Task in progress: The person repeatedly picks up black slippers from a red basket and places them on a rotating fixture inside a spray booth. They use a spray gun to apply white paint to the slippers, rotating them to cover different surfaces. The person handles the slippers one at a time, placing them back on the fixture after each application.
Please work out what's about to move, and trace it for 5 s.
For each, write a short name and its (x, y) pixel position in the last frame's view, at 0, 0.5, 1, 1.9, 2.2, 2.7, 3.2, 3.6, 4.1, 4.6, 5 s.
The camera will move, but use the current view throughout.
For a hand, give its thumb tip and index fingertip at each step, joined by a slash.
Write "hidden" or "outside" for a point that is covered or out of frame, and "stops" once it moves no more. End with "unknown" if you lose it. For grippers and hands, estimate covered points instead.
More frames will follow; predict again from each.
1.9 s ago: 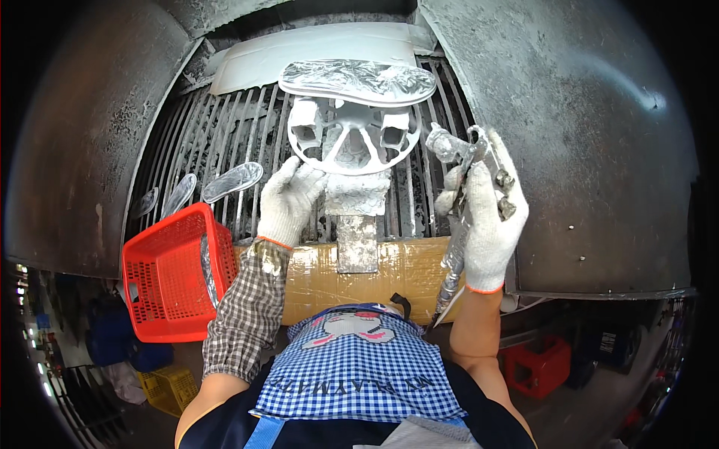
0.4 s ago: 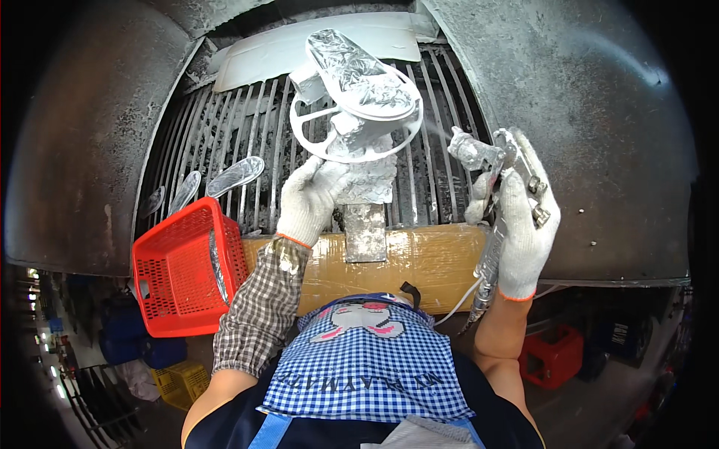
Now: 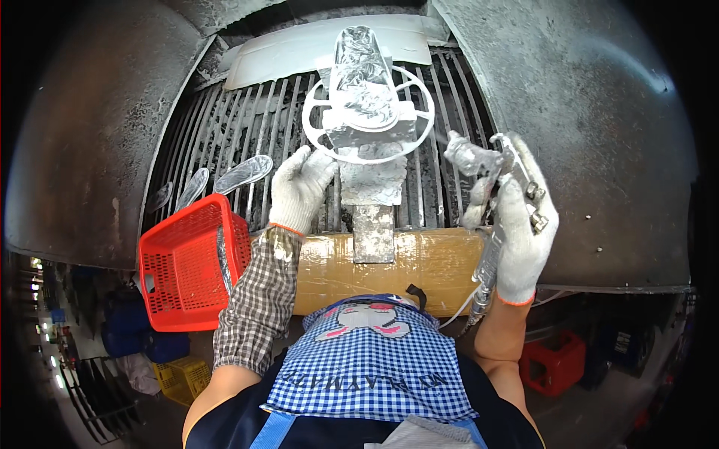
paint spray gun: (497, 172) (442, 144) (484, 133) (513, 220) (507, 234) (494, 236) (486, 234) (476, 232) (465, 231) (459, 233) (458, 234)
film-wrapped slipper: (363, 79) (356, 80) (353, 74) (352, 70) (351, 70) (265, 78) (276, 182) (287, 178) (278, 179) stops
left hand: (299, 153)/(311, 146) (299, 162)/(307, 161) (322, 166)/(337, 156) (358, 97)/(364, 97) (367, 65)/(375, 74) (250, 92)/(252, 83) (273, 179)/(276, 179) (283, 186)/(291, 186) (235, 227)/(243, 223) (242, 280)/(236, 290) (238, 281)/(229, 285)
right hand: (503, 180)/(502, 142) (446, 149)/(446, 115) (491, 129)/(496, 103) (493, 229)/(520, 199) (485, 246)/(510, 214) (474, 247)/(501, 217) (467, 248)/(494, 214) (458, 248)/(485, 212) (449, 244)/(469, 209) (448, 245)/(464, 214) (445, 248)/(459, 217)

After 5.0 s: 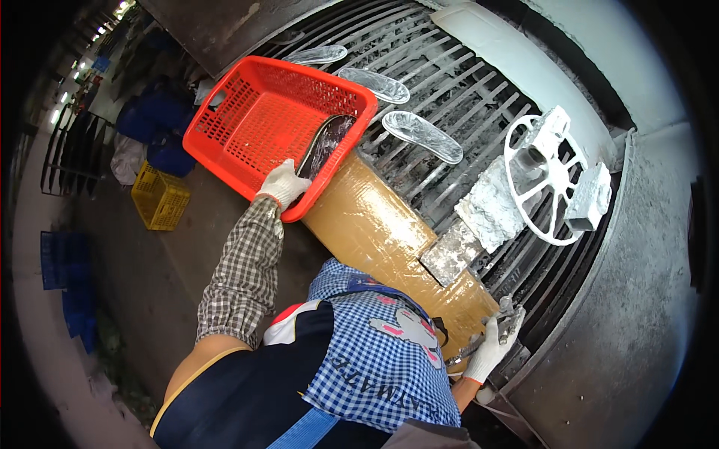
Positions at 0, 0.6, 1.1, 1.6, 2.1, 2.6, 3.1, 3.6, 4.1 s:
paint spray gun: (507, 320) (505, 323) (495, 324) (482, 307) (506, 314) (513, 331) stops
film-wrapped slipper: (321, 148) (297, 115) (457, 240) (503, 271) (507, 278) (565, 259) (596, 145) (590, 151) (584, 151)
left hand: (311, 181)/(297, 175) (253, 98)/(252, 94) (430, 209)/(433, 208) (476, 246)/(482, 253) (482, 254)/(489, 257) (545, 199)/(551, 178) (564, 78)/(564, 73) (567, 94)/(564, 88) (558, 98)/(547, 78)
right hand: (492, 321)/(518, 309) (494, 322)/(524, 313) (484, 327)/(514, 307) (467, 315)/(508, 288) (494, 316)/(535, 300) (500, 331)/(531, 323) stops

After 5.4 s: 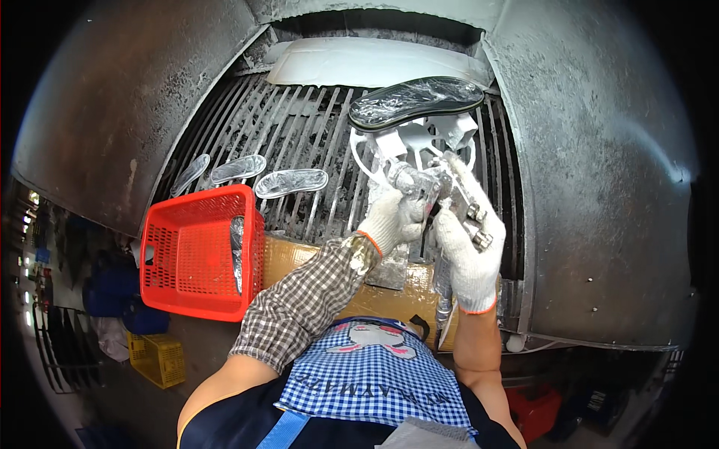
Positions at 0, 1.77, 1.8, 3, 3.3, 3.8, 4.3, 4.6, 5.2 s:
paint spray gun: (440, 191) (506, 179) (503, 179) (520, 176) (537, 180) (539, 191) (555, 209) (552, 214) (535, 217)
film-wrapped slipper: (416, 102) (414, 103) (414, 103) (418, 101) (418, 100) (421, 101) (426, 105) (426, 107) (431, 109)
left hand: (409, 179)/(426, 176) (401, 185)/(411, 182) (401, 184)/(411, 182) (388, 177)/(404, 178) (376, 176)/(392, 176) (352, 172)/(367, 173) (361, 176)/(373, 183) (383, 184)/(398, 183) (350, 169)/(364, 173)
right hand: (435, 216)/(446, 165) (494, 181)/(511, 155) (491, 182)/(508, 155) (517, 180)/(528, 156) (536, 180)/(545, 159) (545, 197)/(553, 173) (557, 216)/(562, 189) (554, 223)/(561, 194) (538, 226)/(541, 194)

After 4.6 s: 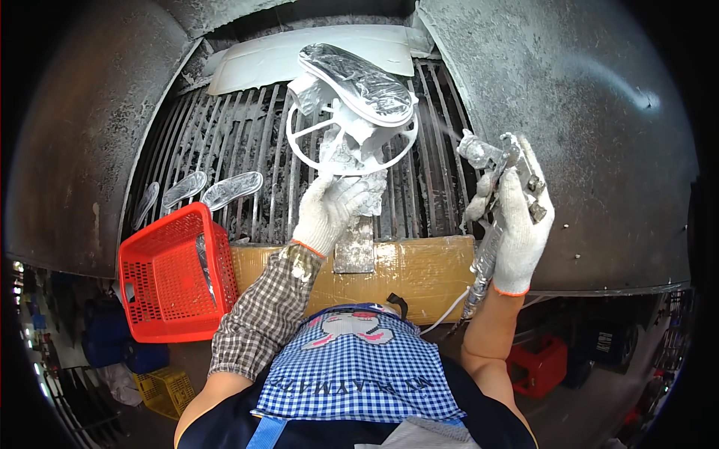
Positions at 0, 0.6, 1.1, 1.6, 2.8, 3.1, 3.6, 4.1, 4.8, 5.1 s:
paint spray gun: (503, 164) (485, 171) (457, 161) (463, 150) (497, 140) (451, 153) (490, 158) (501, 178) (483, 188) (462, 190)
left hand: (326, 171)/(343, 167) (290, 164)/(305, 164) (271, 150)/(292, 149) (258, 138)/(281, 136) (297, 173)/(324, 168) (289, 171)/(317, 164) (276, 163)/(303, 157) (267, 156)/(284, 156) (296, 166)/(325, 162) (281, 162)/(309, 158)
right hand: (507, 173)/(510, 141) (488, 180)/(488, 145) (465, 168)/(466, 135) (466, 154)/(467, 126) (493, 138)/(504, 116) (452, 164)/(460, 128) (490, 160)/(498, 135) (497, 187)/(505, 155) (488, 197)/(493, 161) (467, 202)/(471, 161)

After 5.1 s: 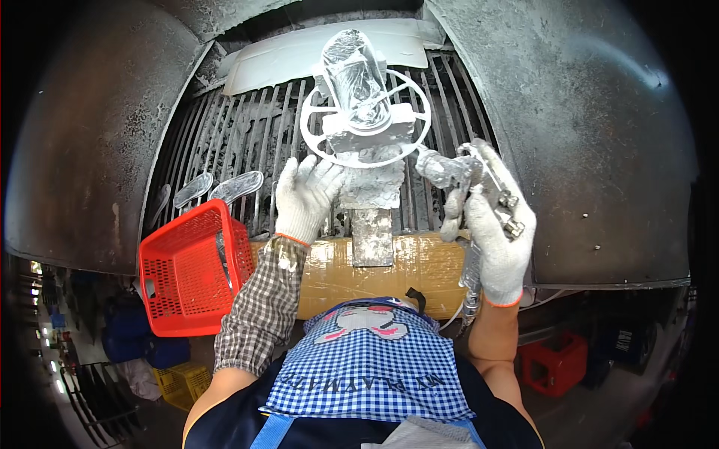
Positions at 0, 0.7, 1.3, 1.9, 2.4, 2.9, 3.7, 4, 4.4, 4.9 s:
paint spray gun: (466, 180) (431, 135) (421, 152) (475, 243) (469, 246) (462, 246) (451, 249) (444, 247) (442, 243) (437, 242)
film-wrapped slipper: (356, 81) (352, 81) (354, 75) (355, 72) (354, 72) (246, 94) (286, 201) (280, 188) stops
film-wrapped slipper: (222, 258) (222, 258) (222, 258) (222, 258) (222, 258) (222, 258) (222, 258) (222, 258) (222, 258) (231, 245)
left hand: (289, 158)/(319, 153) (290, 163)/(315, 161) (298, 161)/(323, 160) (334, 145)/(347, 135) (378, 77)/(369, 69) (241, 104)/(237, 89) (283, 197)/(286, 197) (298, 193)/(301, 200) (253, 219)/(253, 214) (234, 234)/(213, 237)
right hand: (471, 192)/(476, 148) (430, 144)/(438, 109) (415, 170)/(426, 122) (467, 250)/(478, 225) (463, 252)/(478, 228) (459, 255)/(468, 230) (448, 259)/(454, 236) (439, 254)/(444, 231) (437, 250)/(445, 227) (432, 249)/(440, 226)

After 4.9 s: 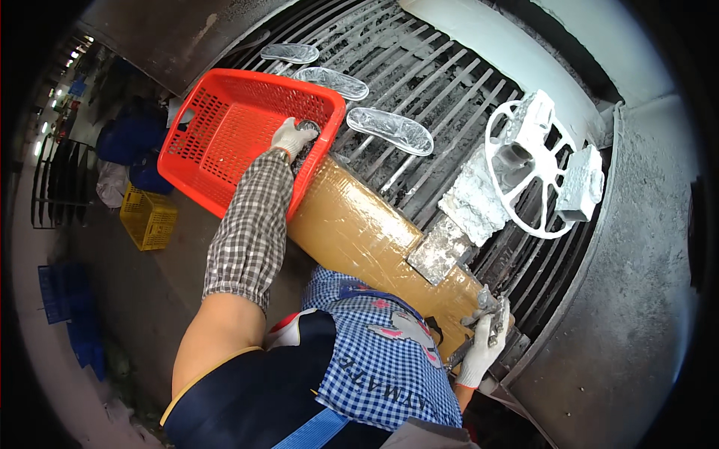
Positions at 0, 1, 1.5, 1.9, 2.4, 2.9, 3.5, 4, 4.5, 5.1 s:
paint spray gun: (492, 312) (495, 313) (497, 317) (499, 327) (497, 325) (498, 326) (497, 322) (549, 290) (580, 236) (592, 251)
film-wrapped slipper: (303, 140) (251, 65) (518, 85) (586, 139) (579, 142) (578, 143) (586, 149) (589, 152) (584, 147) (584, 147)
left hand: (314, 133)/(289, 118) (204, 62)/(190, 36) (440, 45)/(441, 23) (542, 84)/(539, 60) (537, 92)/(527, 59) (581, 175)/(578, 149) (554, 142)/(589, 150) (465, 161)/(464, 145) (488, 201)/(504, 190) (491, 204)/(504, 187)
right hand: (487, 316)/(503, 300) (491, 316)/(506, 303) (490, 317)/(507, 304) (493, 326)/(511, 316) (492, 325)/(507, 313) (492, 326)/(511, 313) (491, 323)/(509, 309) (550, 305)/(562, 271) (581, 259)/(602, 222) (595, 259)/(611, 236)

